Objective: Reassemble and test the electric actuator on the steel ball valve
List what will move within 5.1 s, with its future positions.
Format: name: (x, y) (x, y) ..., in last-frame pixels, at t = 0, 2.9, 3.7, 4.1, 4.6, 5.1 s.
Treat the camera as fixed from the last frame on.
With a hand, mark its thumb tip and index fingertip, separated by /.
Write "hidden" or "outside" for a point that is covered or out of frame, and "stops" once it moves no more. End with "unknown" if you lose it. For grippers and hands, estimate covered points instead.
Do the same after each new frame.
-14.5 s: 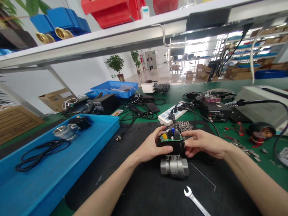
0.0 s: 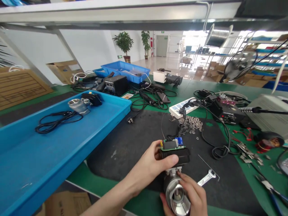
black electric actuator with steel ball valve: (175, 169) (194, 180) (179, 154) (178, 151) (178, 148) (179, 147)
left hand: (175, 158)/(169, 145) (190, 184)/(185, 137) (185, 161)/(176, 127) (182, 159)/(174, 128) (182, 159)/(174, 127) (183, 156)/(173, 126)

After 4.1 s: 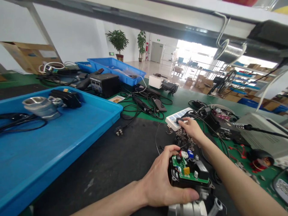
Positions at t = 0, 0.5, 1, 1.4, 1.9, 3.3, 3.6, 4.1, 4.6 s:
black electric actuator with steel ball valve: (189, 186) (189, 182) (189, 179) (189, 183) (190, 181) stops
left hand: (198, 202)/(180, 149) (197, 202)/(180, 148) (196, 196)/(178, 146) (196, 192)/(178, 146) (195, 188)/(179, 147) (194, 184)/(180, 147) (194, 184)/(181, 148) (194, 185)/(181, 148) (196, 188)/(182, 148)
right hand: (179, 120)/(182, 120) (179, 119)/(179, 116) (178, 121)/(178, 118) (178, 122)/(180, 119) (206, 150)/(205, 148) (198, 159)/(197, 159) (198, 159)/(197, 159) (198, 159)/(197, 159) (203, 158)/(201, 157)

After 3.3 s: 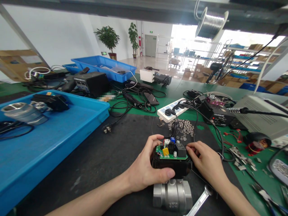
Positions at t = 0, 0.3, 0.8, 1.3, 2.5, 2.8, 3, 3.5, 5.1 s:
black electric actuator with steel ball valve: (171, 170) (172, 171) (171, 171) (172, 172) (170, 183) (170, 183) (170, 183) (170, 183) (171, 175)
left hand: (174, 175)/(164, 139) (173, 175)/(165, 140) (174, 176)/(165, 140) (174, 179)/(165, 139) (171, 197)/(167, 143) (172, 198)/(167, 143) (172, 197)/(167, 142) (172, 197)/(167, 142) (174, 179)/(166, 140)
right hand: (188, 148)/(188, 148) (188, 148)/(188, 148) (188, 149)/(188, 149) (192, 147)/(191, 147) (173, 154)/(172, 154) (174, 153)/(171, 156) (174, 153)/(171, 155) (175, 152)/(171, 156) (172, 115)/(172, 113)

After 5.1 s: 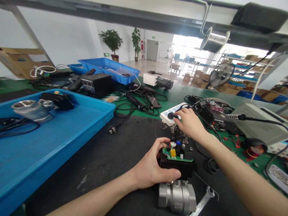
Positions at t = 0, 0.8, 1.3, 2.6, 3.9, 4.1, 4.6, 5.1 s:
left hand: (180, 177)/(171, 142) (178, 180)/(169, 142) (177, 180)/(168, 141) (177, 181)/(170, 141) (178, 179)/(170, 141) (178, 177)/(170, 141) (174, 161)/(165, 139) (174, 163)/(165, 139)
right hand: (175, 119)/(176, 116) (166, 118)/(169, 117) (166, 114)/(169, 113) (171, 113)/(174, 109) stops

